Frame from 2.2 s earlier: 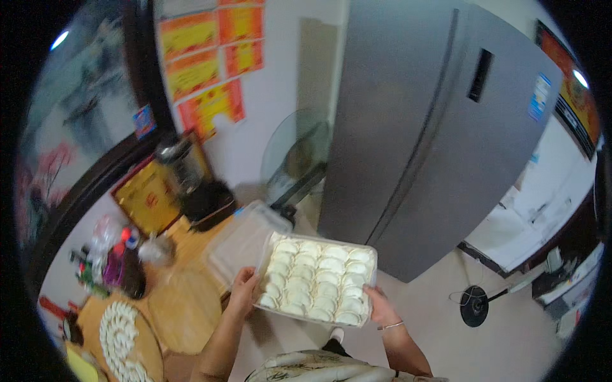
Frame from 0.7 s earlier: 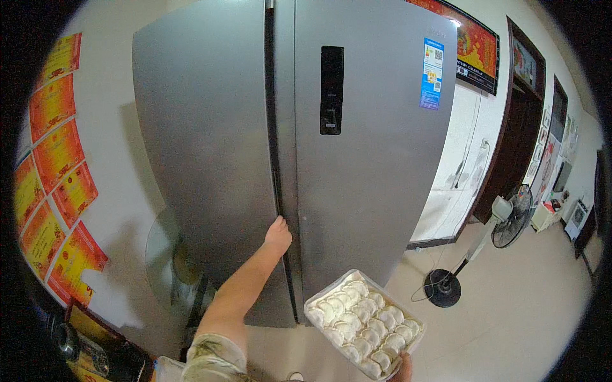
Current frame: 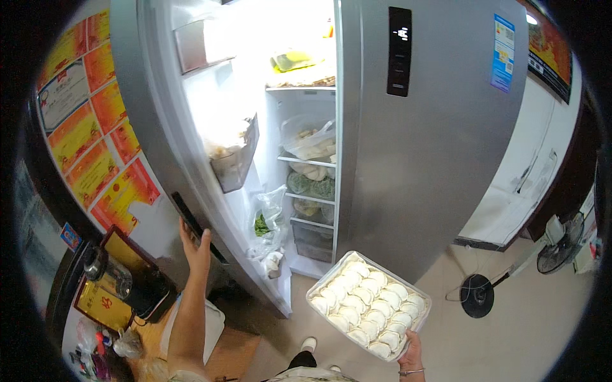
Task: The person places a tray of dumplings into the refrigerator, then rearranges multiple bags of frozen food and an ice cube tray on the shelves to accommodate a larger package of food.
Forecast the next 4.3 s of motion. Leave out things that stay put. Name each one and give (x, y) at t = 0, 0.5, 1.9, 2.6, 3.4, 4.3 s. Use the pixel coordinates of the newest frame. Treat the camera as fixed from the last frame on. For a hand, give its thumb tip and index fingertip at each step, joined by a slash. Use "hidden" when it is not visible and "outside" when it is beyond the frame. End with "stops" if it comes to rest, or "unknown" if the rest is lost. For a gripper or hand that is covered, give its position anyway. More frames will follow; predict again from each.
plastic tray of dumplings: (368, 306) (364, 300) (272, 264) (221, 319) (220, 326) (231, 327)
plain gray freezer door: (182, 143) (195, 159) (203, 146) stops
clear bag of leafy greens: (266, 220) (266, 220) (266, 220) (266, 220) (254, 230) (247, 224)
left hand: (207, 229)/(183, 216) (163, 208)/(161, 206) (234, 323)/(243, 296) (218, 363)/(215, 346) (217, 366)/(213, 352) (229, 363)/(224, 354)
right hand: (408, 333)/(401, 323) (405, 320)/(397, 312) (320, 254)/(309, 261) (276, 273)/(271, 272) (288, 234)/(286, 230) (281, 181)/(278, 182)

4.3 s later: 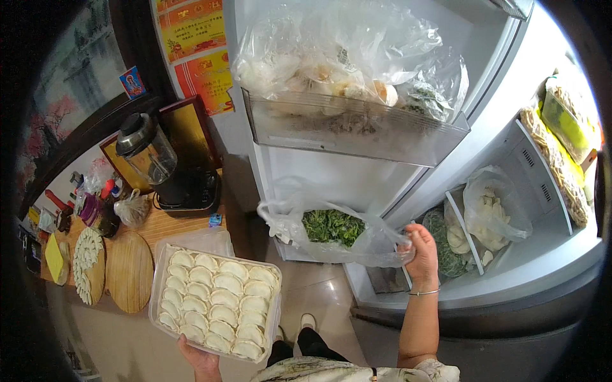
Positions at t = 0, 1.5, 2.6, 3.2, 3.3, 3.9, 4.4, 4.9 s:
plastic tray of dumplings: (217, 303) (197, 299) (235, 303) (256, 306) (258, 305) (265, 301) stops
gray fridge door with display: (516, 339) (516, 339) (516, 339) (550, 347) (548, 345) hidden hidden hidden
clear bag of leafy greens: (335, 229) (333, 221) (374, 321) (385, 319) (385, 320) (332, 375) outside outside
left hand: (181, 336)/(190, 314) (166, 328)/(176, 311) (189, 319)/(205, 303) (206, 317)/(221, 306) (207, 318)/(224, 306) (211, 300)/(234, 289) (218, 289)/(246, 284) (215, 288)/(242, 281)
right hand: (415, 232)/(410, 229) (310, 219)/(326, 200) (398, 316)/(399, 313) (410, 322)/(410, 322) (409, 320)/(410, 321) (357, 381)/outside outside outside

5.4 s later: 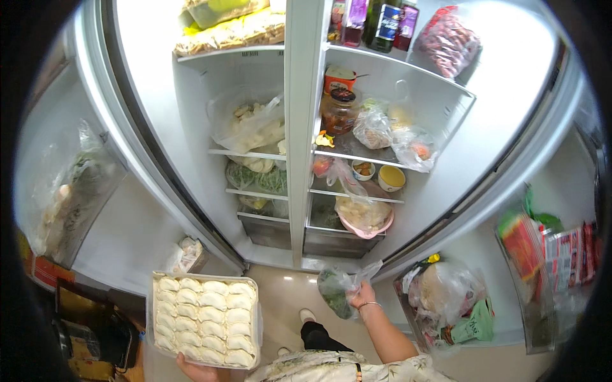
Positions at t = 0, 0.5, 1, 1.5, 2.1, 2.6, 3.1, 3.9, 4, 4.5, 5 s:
plastic tray of dumplings: (205, 320) (213, 315) (213, 315) (198, 324) (176, 331) (175, 339) (180, 343) (179, 322) (187, 321) (176, 325) (168, 328)
clear bag of leafy greens: (339, 289) (320, 227) (327, 214) (317, 214) stops
open bag of pale food chunks: (251, 122) (251, 122) (251, 122) (251, 122) (251, 122) (251, 122) (251, 122) (251, 122) (251, 122) (257, 112) (265, 112)
left hand: (178, 350)/(186, 336) (181, 344)/(192, 333) (182, 341)/(191, 330) (194, 355)/(191, 345) (172, 369)/(171, 353) (175, 378)/(171, 361) (186, 376)/(183, 364) (176, 361)/(173, 341) (179, 355)/(182, 342) (179, 357)/(177, 348) (185, 353)/(175, 352)
right hand: (359, 281)/(353, 277) (342, 227)/(337, 222) (333, 236)/(338, 230) (307, 244)/(305, 246) (262, 212)/(261, 214) (194, 242)/(194, 228) (192, 234)/(188, 230) (276, 201)/(276, 199) (280, 198)/(280, 196) (280, 131)/(301, 126) (292, 77)/(297, 78)

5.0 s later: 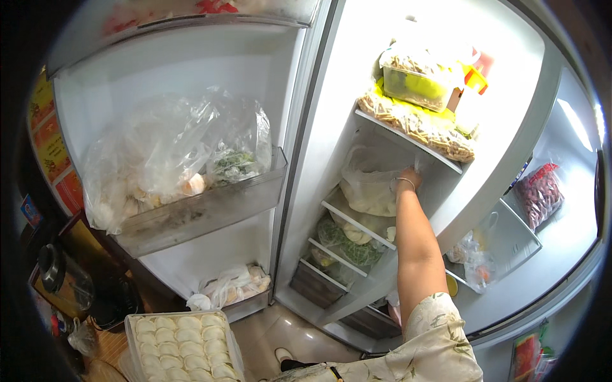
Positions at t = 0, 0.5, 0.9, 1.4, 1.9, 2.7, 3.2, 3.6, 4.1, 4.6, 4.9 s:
plastic tray of dumplings: (182, 353) (180, 346) (179, 325) (161, 320) (151, 287) (177, 308) (198, 358) outside outside outside outside
white bag of frozen dumplings: hidden hidden (423, 35) (423, 35) (425, 35) (427, 39) (443, 95) (360, 277) (231, 273) (234, 279) (222, 284)
left hand: outside/(179, 378) outside/(175, 374) (188, 369)/(169, 361) (163, 371)/(154, 358) (158, 352)/(143, 334) (155, 366)/(154, 344) (156, 371)/(169, 350) outside outside outside outside
right hand: (409, 166)/(410, 167) (399, 174)/(404, 177) (389, 172)/(414, 170) (448, 59)/(451, 60) (435, 27)/(440, 29) (454, 24)/(453, 28) (492, 56)/(486, 44) (387, 213)/(375, 217) (239, 242)/(240, 244) (259, 259)/(262, 248) (237, 274)/(239, 258)

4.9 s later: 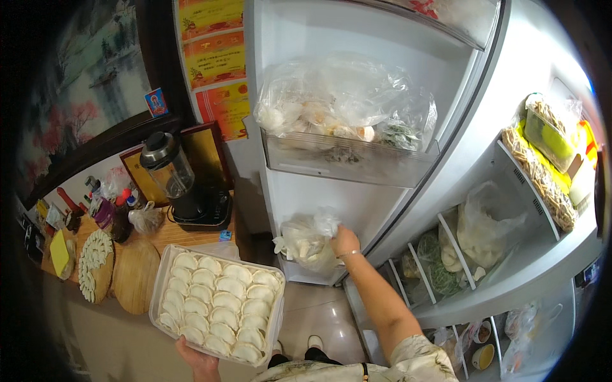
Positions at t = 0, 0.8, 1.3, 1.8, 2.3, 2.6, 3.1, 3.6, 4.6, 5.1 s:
plastic tray of dumplings: (218, 304) (197, 322) (179, 290) (150, 267) (127, 274) (138, 281) stops
white bag of frozen dumplings: (311, 241) (335, 241) (341, 243) (348, 243) (358, 247) (346, 244) (337, 241) (328, 238) (314, 236) (333, 235)
left hand: (181, 335)/(192, 313) (192, 352)/(195, 330) (182, 320)/(185, 304) (153, 294)/(156, 282) (128, 297)/(131, 290) (139, 304)/(140, 305) (324, 249)/(311, 227) (309, 227)/(310, 220) (301, 213)/(306, 212) (325, 223)/(326, 219)
right hand: (331, 238)/(340, 226) (354, 234)/(358, 227) (360, 233)/(367, 221) (368, 233)/(371, 225) (379, 234)/(380, 231) (366, 233)/(370, 229) (362, 238)/(360, 237) (355, 252)/(356, 246) (335, 250)/(339, 238) (345, 232)/(344, 226)

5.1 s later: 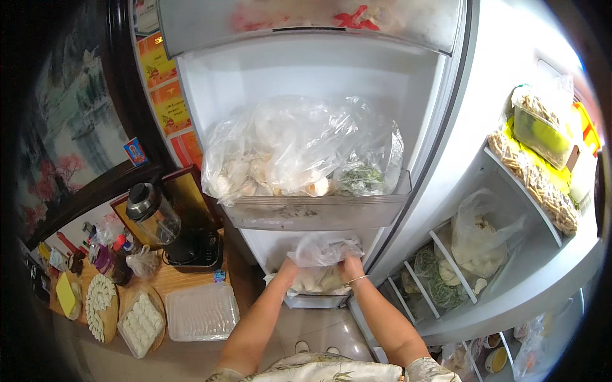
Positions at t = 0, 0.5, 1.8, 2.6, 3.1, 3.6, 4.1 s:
white bag of frozen dumplings: (320, 265) (317, 266) (318, 277) (318, 274) (316, 278) (316, 277) (311, 280)
left hand: (308, 257)/(309, 252) (309, 250)/(312, 245) (319, 265)/(321, 257) (323, 262)/(323, 258) (324, 275)/(329, 259) (328, 267)/(329, 263) (322, 275)/(328, 266)
right hand: (331, 261)/(330, 255) (334, 263)/(337, 251) (330, 261)/(326, 254) (340, 271)/(331, 260) (334, 261)/(334, 268) (339, 284)/(336, 266) (329, 276)/(333, 264)

